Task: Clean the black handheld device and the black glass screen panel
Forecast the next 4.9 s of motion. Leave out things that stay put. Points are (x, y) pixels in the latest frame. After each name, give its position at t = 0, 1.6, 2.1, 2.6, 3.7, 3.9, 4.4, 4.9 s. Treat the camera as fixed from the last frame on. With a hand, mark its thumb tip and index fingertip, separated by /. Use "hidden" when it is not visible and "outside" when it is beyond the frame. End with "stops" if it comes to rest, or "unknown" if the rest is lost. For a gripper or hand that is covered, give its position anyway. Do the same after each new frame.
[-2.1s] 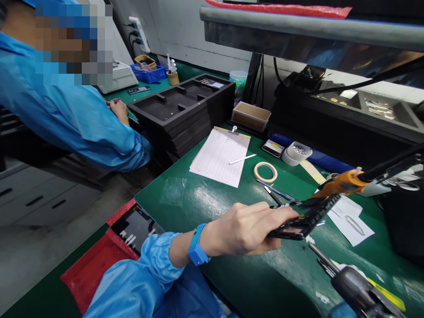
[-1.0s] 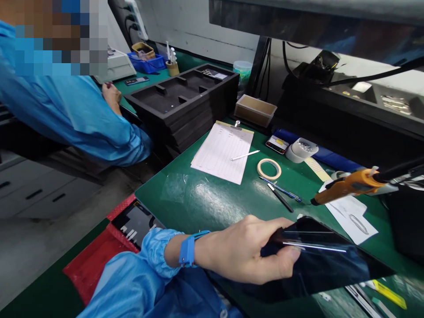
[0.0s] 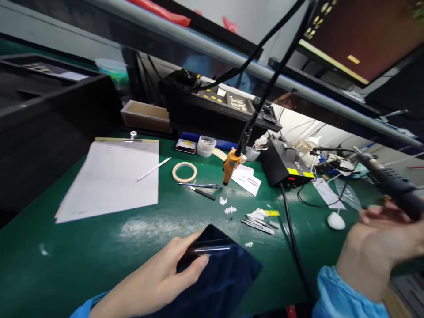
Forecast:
black glass-screen tablet: (212, 278) (246, 293) outside outside outside outside outside outside
teal and white eraser: hidden (283, 251) (278, 277) (270, 316) (248, 317) (261, 290) (260, 273) (237, 275)
left hand: (203, 254)/(212, 231) (230, 304)/(241, 274) outside/(247, 293) outside/(245, 302) outside outside/(242, 308) outside/(232, 310) outside/(227, 317)
right hand: (407, 203)/(350, 198) (286, 254)/(276, 244) unknown

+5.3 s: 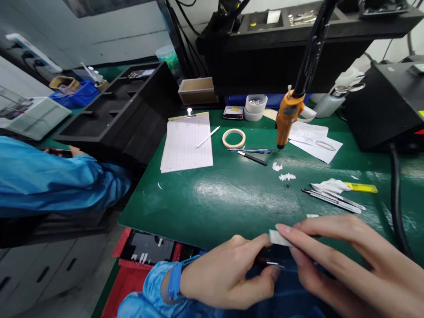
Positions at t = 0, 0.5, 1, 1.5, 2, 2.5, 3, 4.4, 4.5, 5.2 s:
black glass-screen tablet: (284, 281) (280, 290) (283, 293) (282, 291) (278, 290) (279, 288) (283, 287) (288, 293) (288, 295) (288, 281)
teal and white eraser: (282, 238) (292, 236) (304, 232) (296, 235) (302, 238) (310, 240) (311, 246) (319, 277) (312, 281) (303, 265)
left hand: (276, 277)/(277, 268) (280, 279)/(282, 266) (278, 278)/(278, 267) (279, 276)/(278, 266) (279, 276)/(271, 269) (278, 277)/(272, 268) (280, 282)/(273, 270) (271, 287)/(293, 270) (272, 286)/(291, 271) (272, 275)/(285, 270)
right hand: (313, 243)/(282, 229) (317, 241)/(289, 222) (318, 233)/(289, 219) (311, 236)/(289, 225) (279, 253)/(280, 222) (310, 243)/(302, 238) (300, 252)/(297, 234) (343, 270)/(312, 267) (337, 272)/(303, 265) (330, 262)/(298, 250)

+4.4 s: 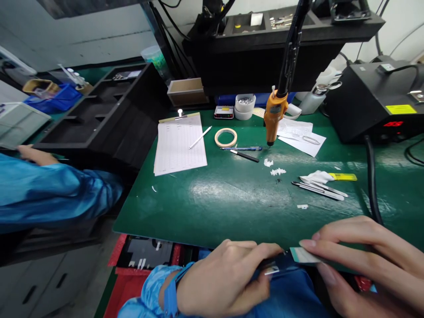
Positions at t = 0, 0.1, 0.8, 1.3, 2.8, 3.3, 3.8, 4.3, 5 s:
black glass-screen tablet: (282, 276) (282, 278) (281, 265) (280, 260) (274, 262) (271, 266) (269, 271) (268, 269) (267, 268)
teal and white eraser: (305, 256) (299, 260) (291, 248) (291, 240) (287, 241) (291, 241) (282, 243) (288, 239) (287, 239)
left hand: (267, 272)/(285, 255) (267, 271)/(284, 256) (266, 262)/(278, 256) (265, 261)/(276, 254) (261, 265)/(272, 249) (262, 270)/(273, 253) (261, 268)/(270, 252) (257, 264)/(267, 251) (255, 262)/(265, 251)
right hand: (324, 248)/(299, 249) (319, 250)/(291, 248) (314, 242)/(287, 235) (308, 248)/(288, 240) (295, 240)/(288, 238) (298, 236)/(290, 240) (289, 236)/(283, 241) (293, 235)/(283, 242) (289, 239)/(282, 239)

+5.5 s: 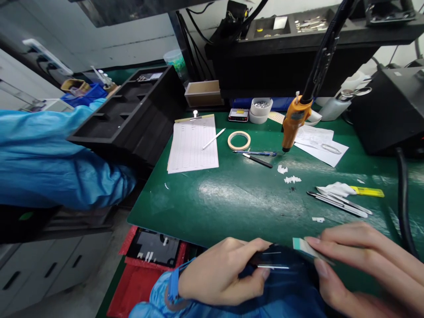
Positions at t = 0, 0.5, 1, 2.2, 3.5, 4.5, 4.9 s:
black glass-screen tablet: (280, 281) (278, 268) (278, 264) (280, 269) (276, 272) (249, 277) (253, 277)
teal and white eraser: (309, 250) (280, 247) (286, 246) (286, 253) (292, 248) (299, 214) (299, 214)
white wiping cloth: (338, 189) (338, 189) (338, 189) (338, 189) (338, 189) (333, 190) (335, 180)
left hand: (268, 273)/(277, 260) (267, 272)/(275, 255) (266, 271)/(279, 248) (266, 271)/(282, 252) (264, 273)/(277, 253) (261, 257)/(271, 250) (264, 256)/(261, 256)
right hand: (310, 250)/(302, 248) (303, 262)/(279, 248) (305, 256)/(289, 249) (300, 252)/(288, 252) (302, 244)/(293, 244) (321, 189)/(321, 189) (340, 168)/(341, 175)

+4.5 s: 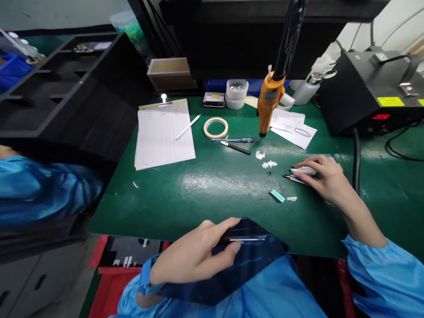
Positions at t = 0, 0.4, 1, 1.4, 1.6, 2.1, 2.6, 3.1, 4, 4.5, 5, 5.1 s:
black glass-screen tablet: (229, 265) (232, 265) (244, 283) (241, 301) (242, 300) (252, 275) (271, 256) (274, 264) (247, 284) (242, 283) (245, 287) (245, 289)
white wiping cloth: (305, 170) (307, 161) (273, 239) (283, 275) (284, 252) (289, 250) (342, 245) (304, 300) (291, 236) (276, 231) (278, 235) (279, 227)
left hand: (240, 244)/(250, 235) (243, 243)/(240, 243) (253, 262)/(242, 253) (257, 284)/(246, 271) (259, 278)/(246, 268) (255, 259)/(258, 251) (261, 270)/(268, 238) (265, 276)/(277, 246) (260, 259)/(248, 250) (260, 258)/(247, 251) (265, 260)/(252, 254) (265, 260)/(252, 256)
right hand: (295, 170)/(295, 170) (311, 149)/(312, 155) (264, 234)/(273, 236) (250, 245)/(272, 245) (257, 226)/(275, 231) (271, 218)/(278, 233) (328, 221)/(321, 226) (305, 273)/(293, 271) (283, 228)/(281, 217) (268, 226)/(260, 213) (258, 207)/(270, 224) (268, 198)/(273, 213)

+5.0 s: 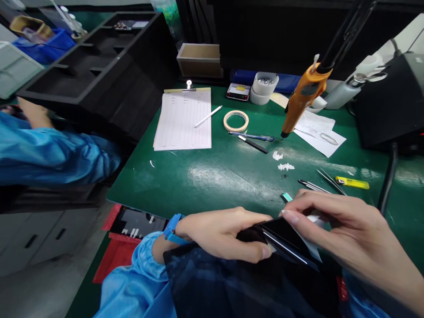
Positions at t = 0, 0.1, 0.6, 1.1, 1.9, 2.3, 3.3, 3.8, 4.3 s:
black glass-screen tablet: (252, 281) (252, 283) (247, 283) (250, 255) (255, 214) (254, 205) (251, 202) stops
white wiping cloth: (310, 234) (308, 227) (311, 219) (305, 202) (305, 179) (309, 177) (311, 176) (313, 175) (315, 176)
left hand: (275, 261)/(263, 251) (275, 261)/(263, 253) (271, 261)/(259, 251) (267, 219)/(258, 214) (273, 189)/(265, 191) (269, 176)/(259, 182) (265, 171)/(251, 176) (264, 173)/(250, 177) (262, 168)/(245, 174)
right hand: (280, 205)/(287, 226) (290, 199)/(292, 216) (292, 201)/(290, 207) (281, 189)/(277, 194) (288, 167)/(284, 172) (293, 164)/(288, 173) (295, 164)/(290, 172) (298, 161)/(292, 171) (302, 162)/(294, 171)

